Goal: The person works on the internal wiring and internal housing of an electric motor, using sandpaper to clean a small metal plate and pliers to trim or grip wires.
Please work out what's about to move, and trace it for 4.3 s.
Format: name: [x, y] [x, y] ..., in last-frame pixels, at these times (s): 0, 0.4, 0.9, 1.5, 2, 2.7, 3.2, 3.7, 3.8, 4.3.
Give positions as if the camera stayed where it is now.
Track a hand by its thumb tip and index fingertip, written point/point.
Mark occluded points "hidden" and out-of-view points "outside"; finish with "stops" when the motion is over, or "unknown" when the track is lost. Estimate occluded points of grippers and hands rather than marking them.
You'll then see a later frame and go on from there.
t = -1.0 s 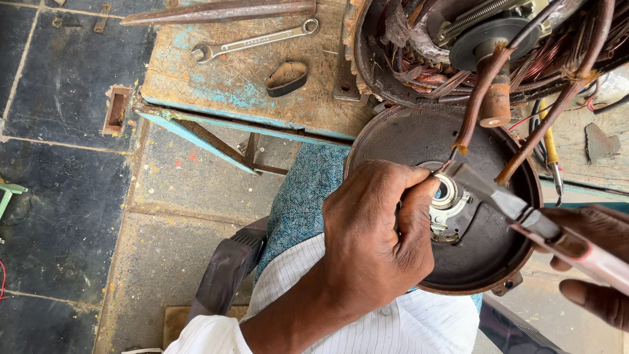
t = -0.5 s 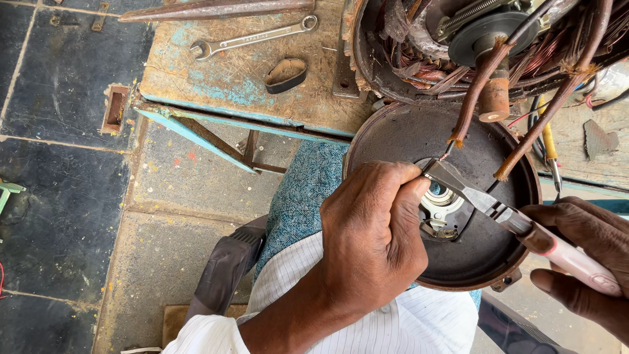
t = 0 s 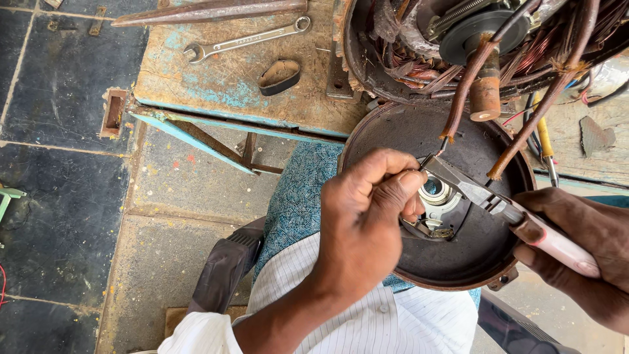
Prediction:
pliers with pink handles: [518, 220] [523, 192] [556, 222] [530, 239] [522, 234] [534, 208] [528, 211] [544, 202] [523, 197] [516, 198]
brown-sleeved motor lead wire: [463, 90] [473, 102] [468, 93] [459, 93] [461, 92] [471, 100] [464, 96] [475, 92] [458, 89] [456, 89]
left hand: [417, 174]/[425, 181] [426, 182]/[441, 192] [422, 179]/[420, 186] [417, 169]/[413, 197] [420, 174]/[419, 182] [426, 184]/[436, 192] [430, 169]/[446, 196] [439, 178]/[430, 181] [440, 171]/[425, 170] [424, 163]/[438, 182]
right hand: [515, 252]/[507, 211] [519, 211]/[524, 154] [549, 264]/[538, 213] [534, 280]/[529, 222] [532, 273]/[526, 217] [533, 234]/[522, 175] [519, 246]/[512, 189] [525, 251]/[514, 198] [528, 247]/[516, 196] [514, 233]/[502, 185]

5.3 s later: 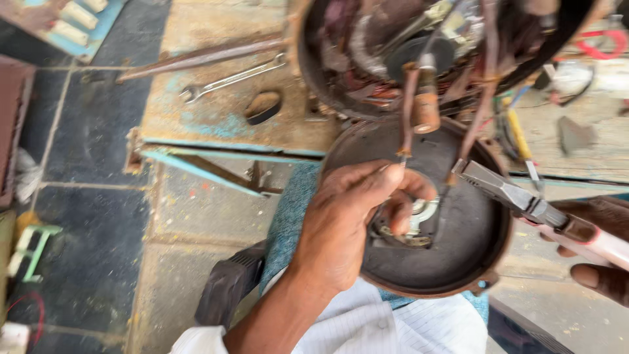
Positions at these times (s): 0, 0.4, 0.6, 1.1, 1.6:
pliers with pink handles: [560, 222] [601, 186] [555, 153] [546, 171] [523, 127]
brown-sleeved motor lead wire: [408, 111] [391, 135] [392, 140] [379, 136] [393, 135]
left hand: [391, 168]/[421, 196] [414, 202]/[420, 201] [424, 204]/[425, 197] [384, 204]/[410, 210] [398, 206]/[414, 210]
right hand: [535, 260]/[517, 220] [580, 229]/[569, 197] [543, 191]/[544, 179] [549, 222]/[556, 195] [516, 162]/[555, 150]

